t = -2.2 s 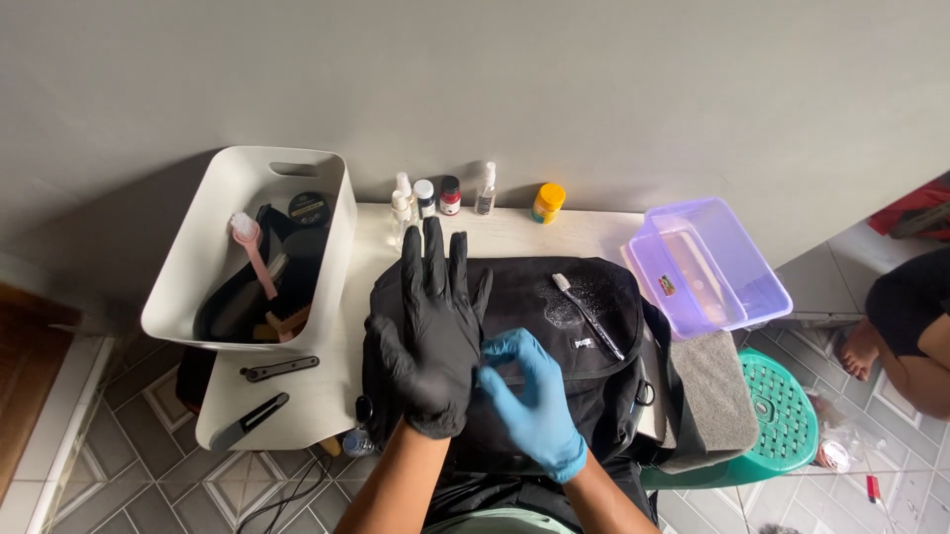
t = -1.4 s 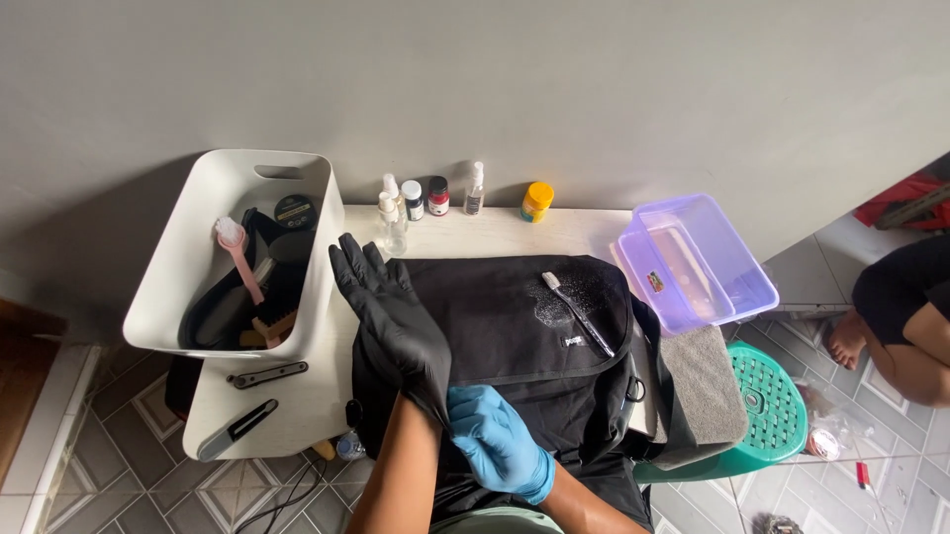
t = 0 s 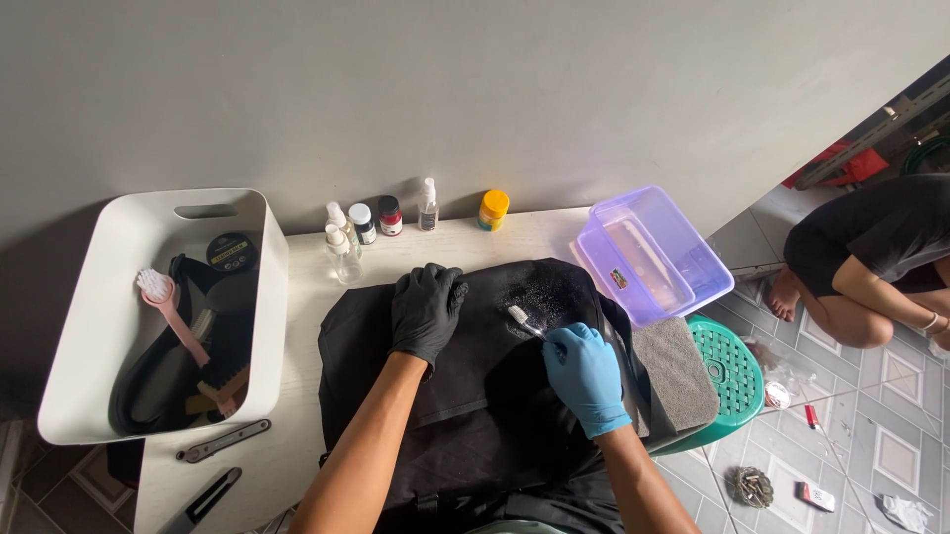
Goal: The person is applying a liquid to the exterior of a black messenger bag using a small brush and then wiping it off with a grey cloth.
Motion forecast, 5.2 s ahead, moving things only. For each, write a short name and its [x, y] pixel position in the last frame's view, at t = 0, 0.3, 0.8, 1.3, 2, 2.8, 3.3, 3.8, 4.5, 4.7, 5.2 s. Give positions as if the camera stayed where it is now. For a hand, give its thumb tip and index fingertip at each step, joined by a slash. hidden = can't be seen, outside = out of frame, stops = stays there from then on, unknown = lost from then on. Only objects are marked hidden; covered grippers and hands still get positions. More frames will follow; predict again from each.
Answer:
toothbrush with clear handle: [542, 335] [555, 324] [555, 311] [539, 289] [561, 288] [551, 336] [573, 281] [539, 321] [605, 325] [577, 347] [602, 314]
left hand: [468, 288]/[456, 268] [465, 288]/[461, 283] [484, 304]/[489, 271] [496, 313]/[504, 278] [489, 296]/[488, 269] [489, 301]/[488, 271] [482, 285]/[486, 262] [458, 269]/[474, 252] [462, 275]/[476, 256] [463, 274]/[479, 257] [474, 276]/[481, 259]
right hand: [544, 349]/[547, 338] [565, 340]/[560, 329] [563, 330]/[557, 308] [546, 292]/[536, 279] [548, 304]/[539, 291] [578, 337]/[567, 319] [569, 295]/[560, 281] [549, 328]/[536, 311] [608, 356]/[596, 335] [587, 359]/[578, 339] [611, 331]/[605, 310]

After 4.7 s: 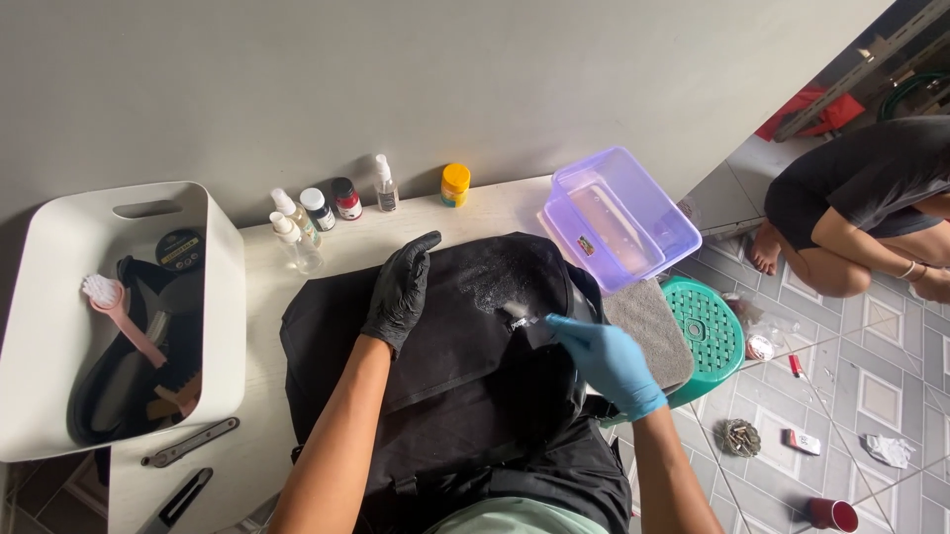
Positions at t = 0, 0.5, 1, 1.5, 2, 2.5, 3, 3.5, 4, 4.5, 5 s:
toothbrush with clear handle: [545, 320] [570, 285] [549, 255] [586, 334] [550, 311] [505, 329] [536, 287] [565, 294] [520, 329] [584, 296] [594, 308]
left hand: [424, 256]/[440, 237] [438, 257]/[443, 239] [449, 262]/[442, 245] [445, 261]/[443, 250] [432, 295]/[426, 265] [422, 303]/[416, 265] [424, 302]/[418, 264] [415, 282]/[410, 270] [413, 274]/[414, 267] stops
right hand: [558, 331]/[549, 312] [581, 301]/[575, 280] [557, 273]/[553, 259] [596, 352]/[590, 331] [561, 331]/[552, 310] [526, 325]/[513, 303] [549, 304]/[539, 288] [560, 321]/[553, 304] [541, 334]/[530, 316] [578, 328]/[566, 308] [595, 324]/[593, 298]

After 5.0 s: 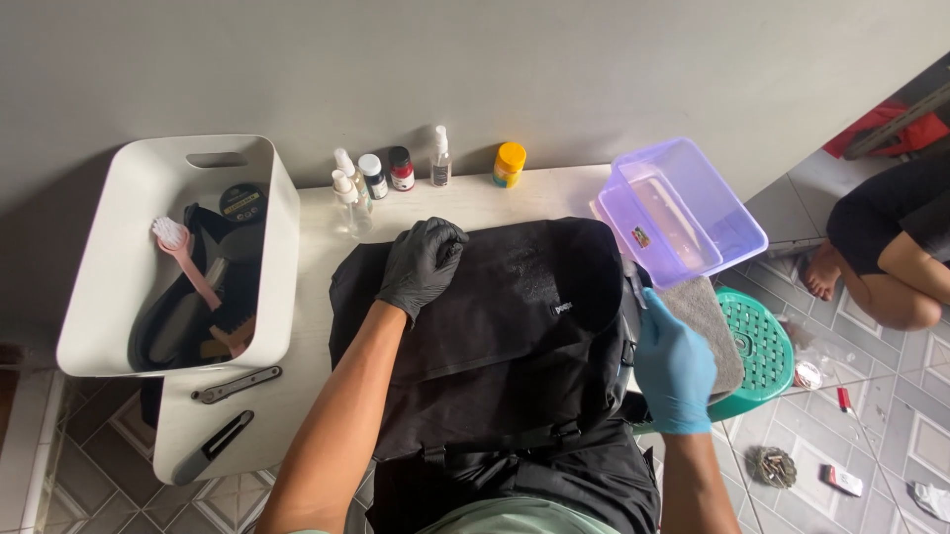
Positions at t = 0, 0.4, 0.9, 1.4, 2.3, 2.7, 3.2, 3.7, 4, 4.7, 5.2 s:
toothbrush with clear handle: [643, 300] [583, 267] [525, 277] [570, 244] [555, 315] [621, 286] [571, 284] [524, 285] [530, 264] [571, 261] [611, 279]
right hand: [643, 316]/[641, 290] [587, 286]/[577, 267] [544, 278]/[534, 260] [572, 262]/[561, 243] [575, 323]/[560, 304] [612, 316]/[600, 298] [596, 288]/[585, 267] [543, 289]/[532, 270] [555, 266]/[549, 250] [591, 273]/[582, 254] [626, 297]/[622, 277]

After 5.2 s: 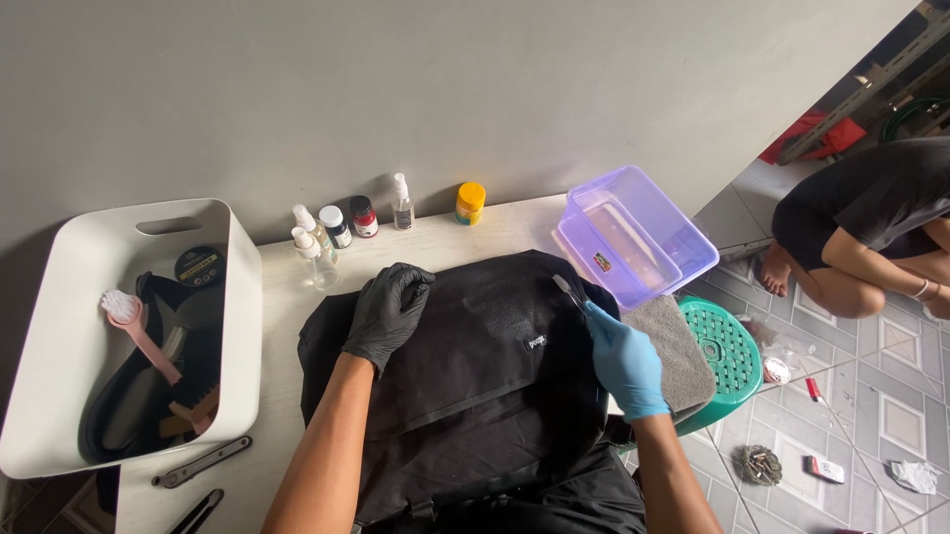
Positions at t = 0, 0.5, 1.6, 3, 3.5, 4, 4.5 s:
toothbrush with clear handle: [580, 304] [583, 285] [545, 351] [531, 323] [522, 325] [563, 282] [511, 347]
right hand: [596, 321]/[590, 301] [592, 304]/[586, 286] [573, 368]/[554, 340] [559, 327]/[547, 306] [535, 332]/[520, 319] [572, 296]/[562, 278] [535, 334]/[516, 322]

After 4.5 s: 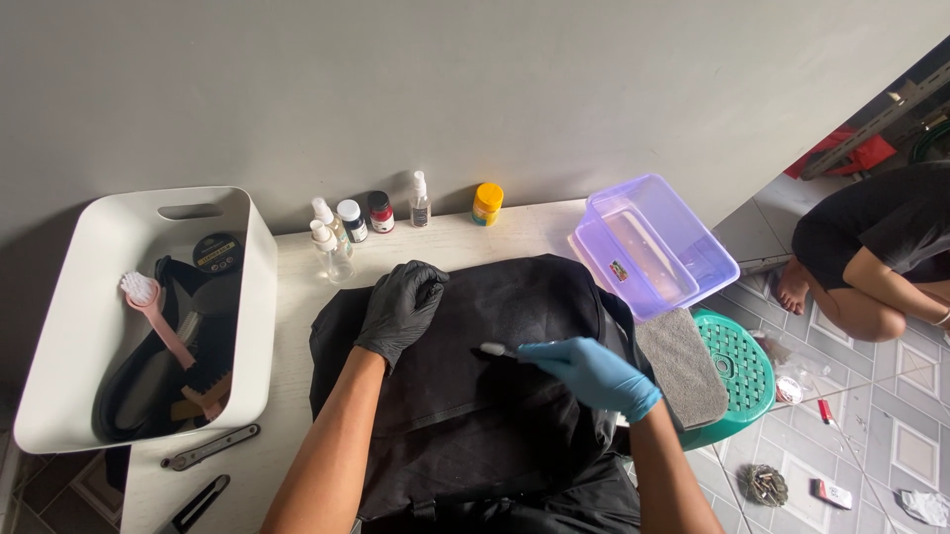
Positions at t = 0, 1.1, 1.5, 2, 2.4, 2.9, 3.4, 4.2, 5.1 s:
toothbrush with clear handle: [521, 355] [466, 316] [437, 371] [437, 371] [437, 371] [447, 348] [675, 239] [678, 248] [627, 251]
left hand: [441, 286]/[442, 281] [437, 280]/[418, 233] [445, 292]/[444, 258] stops
right hand: [545, 342]/[526, 329] [491, 328]/[480, 301] [591, 384]/[616, 327] [734, 374]/[771, 369] [700, 323]/[754, 297] [451, 381]/[462, 340] [694, 264]/[686, 247] [689, 255]/[695, 251] [628, 246]/[624, 246]

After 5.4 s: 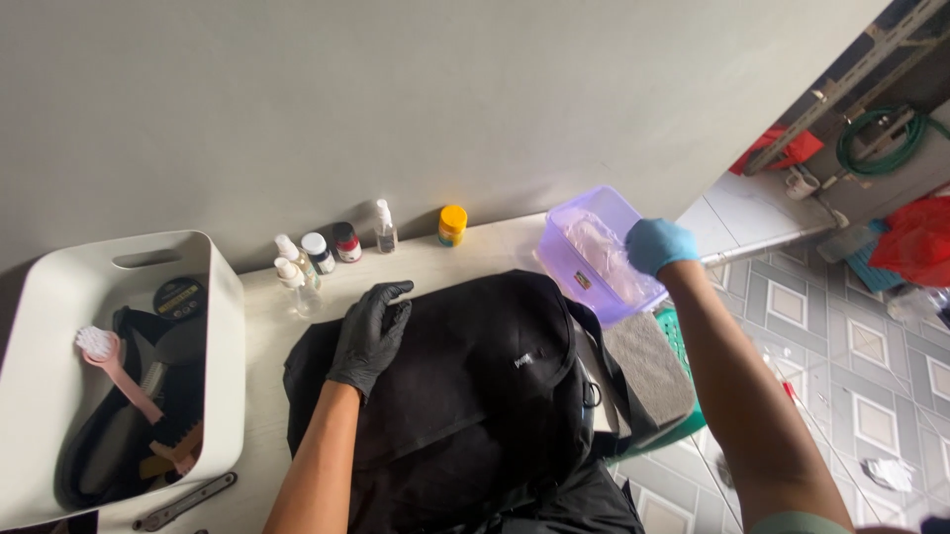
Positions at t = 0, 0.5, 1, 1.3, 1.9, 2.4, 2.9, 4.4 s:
toothbrush with clear handle: [620, 251] [619, 256] [549, 315] [542, 316] [508, 350] [553, 301] [472, 328] [533, 291]
right hand: [628, 255]/[630, 250] [629, 269]/[623, 272] [571, 337]/[555, 312] [563, 339]/[550, 321] [532, 358]/[518, 341] [547, 332]/[529, 315] [505, 327]/[490, 313] [529, 317]/[513, 304]

